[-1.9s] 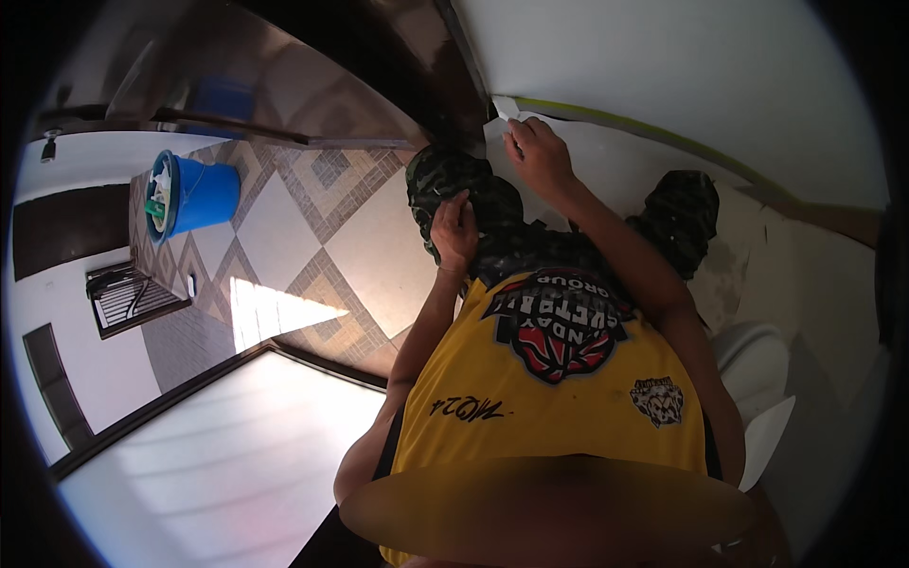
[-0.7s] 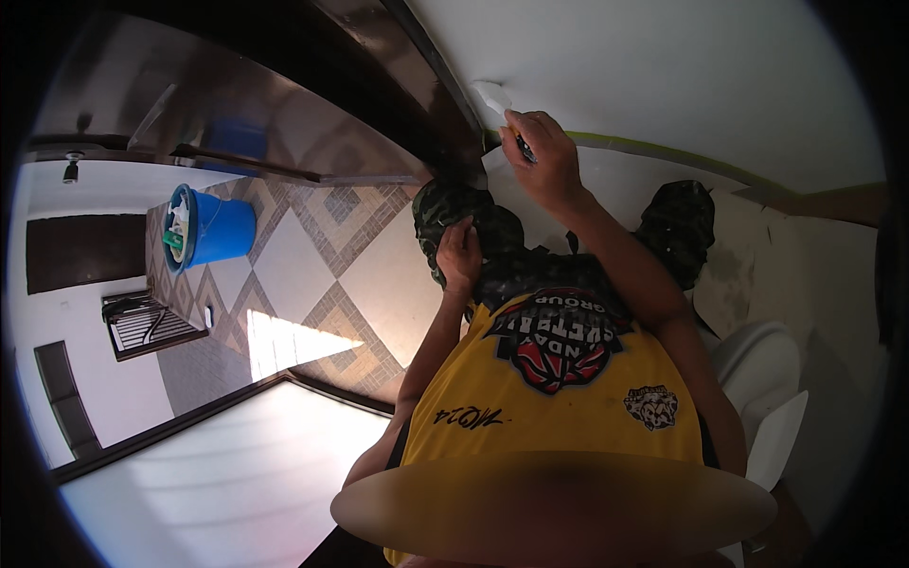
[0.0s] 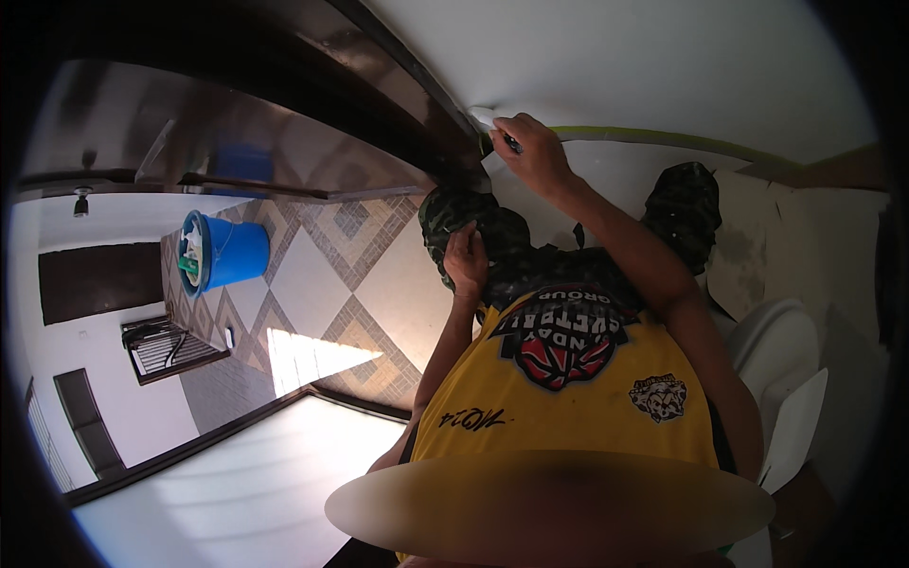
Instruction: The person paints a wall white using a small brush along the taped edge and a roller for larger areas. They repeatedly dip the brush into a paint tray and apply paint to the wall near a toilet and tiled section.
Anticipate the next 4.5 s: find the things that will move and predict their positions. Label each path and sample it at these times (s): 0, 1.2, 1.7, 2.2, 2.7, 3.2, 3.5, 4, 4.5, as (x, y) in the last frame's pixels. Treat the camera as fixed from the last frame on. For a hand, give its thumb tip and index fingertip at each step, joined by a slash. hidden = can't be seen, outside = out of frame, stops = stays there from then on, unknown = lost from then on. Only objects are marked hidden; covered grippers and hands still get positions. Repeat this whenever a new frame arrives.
small paintbrush: (496, 128) (501, 135) (459, 62) (464, 81) (580, 165) (704, 182) (792, 215) (806, 192) (825, 184)
left hand: (476, 234)/(474, 223) (471, 233)/(469, 222) (472, 231)/(470, 222) (483, 227)/(477, 223) (529, 208)/(531, 199) (653, 233)/(655, 215) (659, 243)/(657, 209) (629, 224)/(625, 197) (632, 220)/(633, 191)
right hand: (494, 135)/(499, 126) (506, 147)/(509, 134) (473, 91)/(469, 63) (471, 106)/(469, 86) (602, 174)/(597, 166) (722, 210)/(713, 198) (795, 236)/(790, 226) (810, 211)/(804, 207) (829, 199)/(822, 191)

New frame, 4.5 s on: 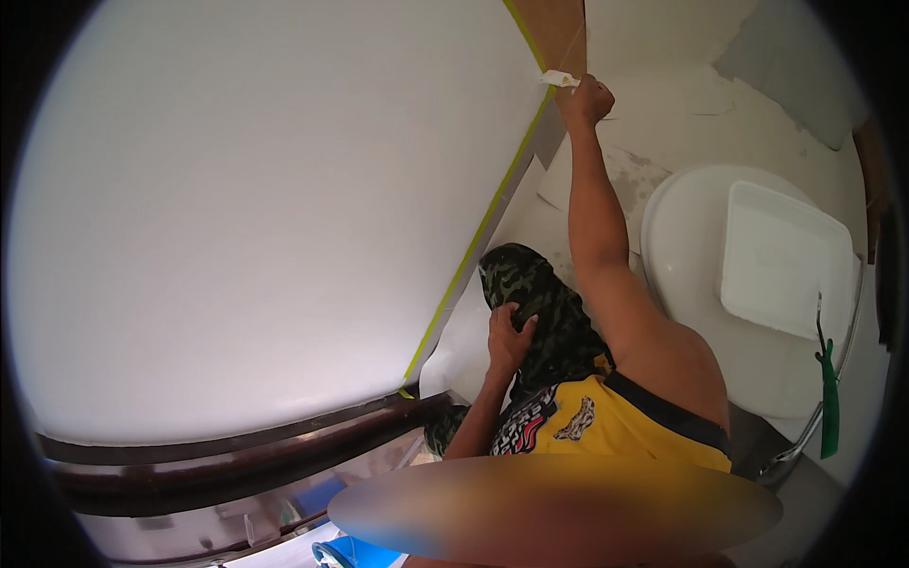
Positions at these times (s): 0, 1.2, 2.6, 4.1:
small paintbrush: (571, 81) (573, 91) (573, 111) (574, 132)
left hand: (532, 317)/(513, 303) (533, 326)/(511, 319) (534, 328)/(512, 319) (538, 341)/(514, 333)
right hand: (585, 80)/(577, 87) (592, 88)/(585, 96) (587, 111)/(581, 118) (597, 118)/(592, 123)

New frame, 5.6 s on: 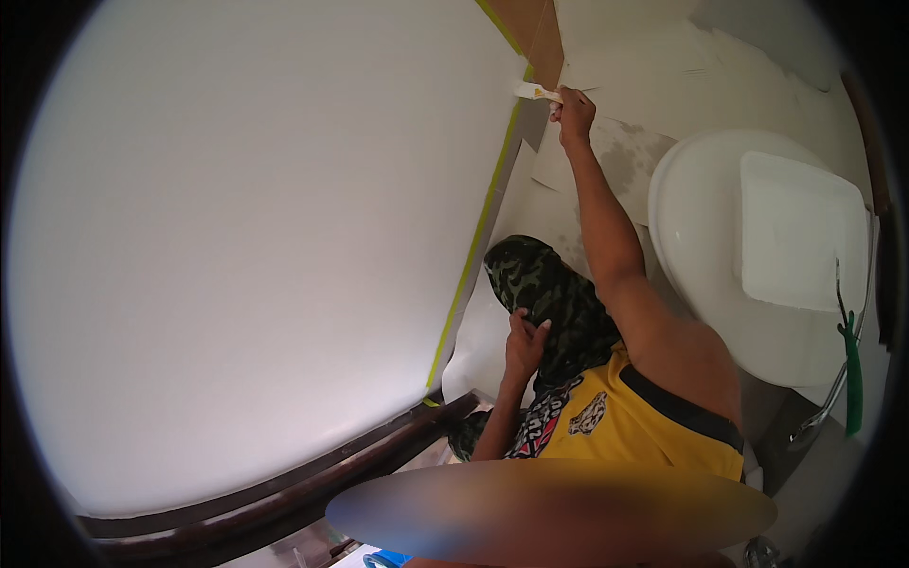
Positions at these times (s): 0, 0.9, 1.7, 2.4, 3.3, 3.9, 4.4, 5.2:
small paintbrush: (543, 94) (553, 112) (561, 105) (563, 108) (549, 120) (547, 136) (545, 130) (551, 145)
left hand: (548, 323)/(524, 312) (547, 329)/(523, 317) (549, 330)/(525, 318) (551, 332)/(527, 318) (553, 331)/(529, 318) (556, 336)/(533, 319) stops
right hand: (564, 87)/(558, 92) (572, 100)/(569, 106) (581, 101)/(575, 107) (581, 124)/(576, 114) (566, 129)/(561, 122) (567, 147)/(560, 141) (563, 136)/(555, 132) (569, 144)/(561, 141)

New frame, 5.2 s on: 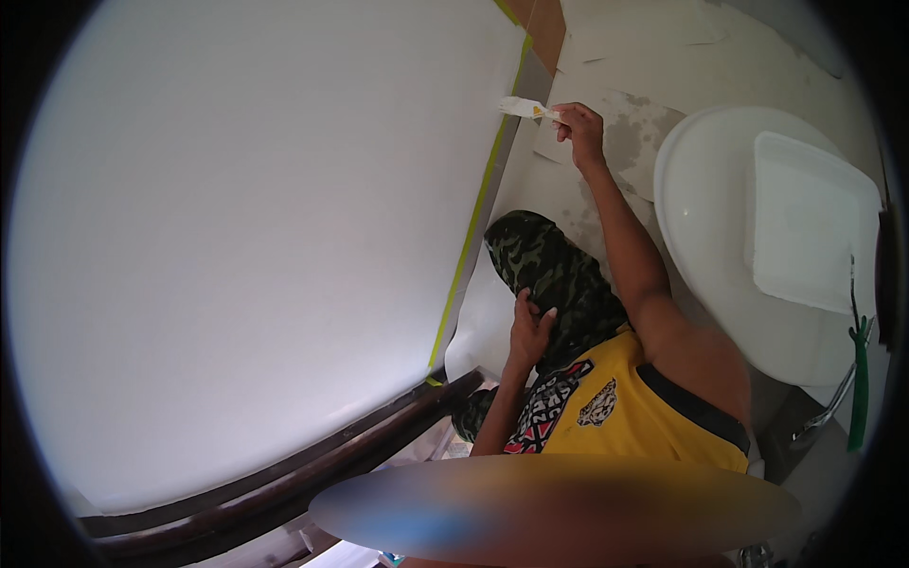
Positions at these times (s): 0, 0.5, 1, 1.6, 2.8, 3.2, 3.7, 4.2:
small paintbrush: (540, 111) (545, 76) (537, 115) (542, 94) (809, 200) (797, 146) (793, 142) (819, 160)
left hand: (553, 312)/(526, 290) (553, 312)/(526, 290) (553, 315)/(528, 294) (553, 320)/(535, 300) (565, 296)/(552, 267) (563, 304)/(547, 265) (565, 305)/(549, 265) (558, 310)/(546, 275)
right hand: (559, 110)/(550, 106) (567, 81)/(557, 78) (562, 113)/(550, 110) (562, 105)/(554, 99) (842, 173)/(832, 178) (806, 100)/(817, 141) (809, 103)/(814, 137) (857, 147)/(844, 136)

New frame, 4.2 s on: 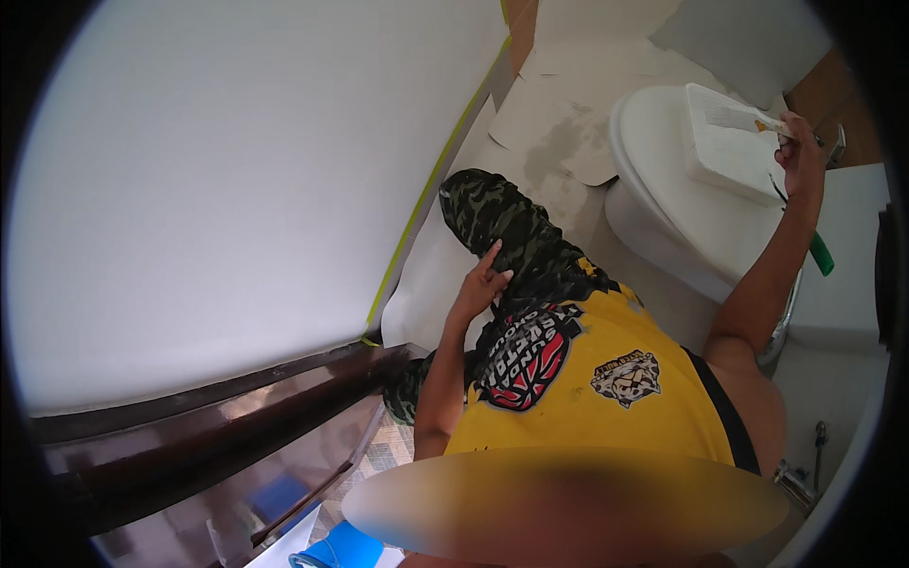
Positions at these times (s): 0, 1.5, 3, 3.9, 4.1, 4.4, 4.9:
small paintbrush: (763, 125) (475, 126) (460, 146) (453, 161) (475, 131) (432, 214) (437, 208)
left hand: (511, 276)/(499, 243) (417, 403)/(414, 403) (416, 404)/(414, 405) (410, 407)/(409, 409) (411, 408)/(411, 411) (414, 409)/(414, 413) (421, 406)/(424, 413)
right hand: (793, 110)/(782, 109) (496, 126)/(488, 128) (484, 137)/(475, 139) (476, 152)/(466, 153) (489, 142)/(479, 142) (457, 207)/(447, 207) (460, 209)/(448, 207)

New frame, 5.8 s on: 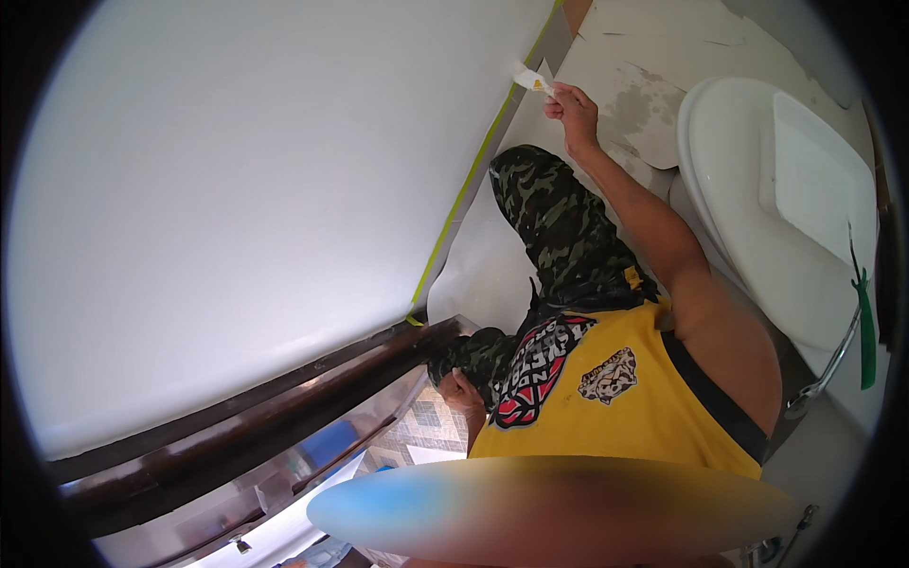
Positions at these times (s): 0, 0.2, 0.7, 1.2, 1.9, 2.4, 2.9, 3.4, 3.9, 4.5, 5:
small paintbrush: (541, 85) (533, 113) (477, 218) (515, 160) (496, 269) (462, 261) (454, 281) (464, 255) (461, 258) (465, 265) (479, 215)
left hand: (455, 369)/(461, 376) (456, 369)/(461, 376) (461, 368)/(464, 371) (464, 363)/(467, 365) (469, 354)/(470, 358) stops
right hand: (558, 93)/(549, 88) (552, 114)/(544, 110) (502, 221)/(492, 214) (530, 174)/(522, 170) (520, 275)/(505, 270) (489, 273)/(469, 274) (476, 296)/(462, 294) (487, 272)/(473, 267) (487, 267)/(471, 265) (495, 273)/(477, 273) (502, 234)/(487, 228)

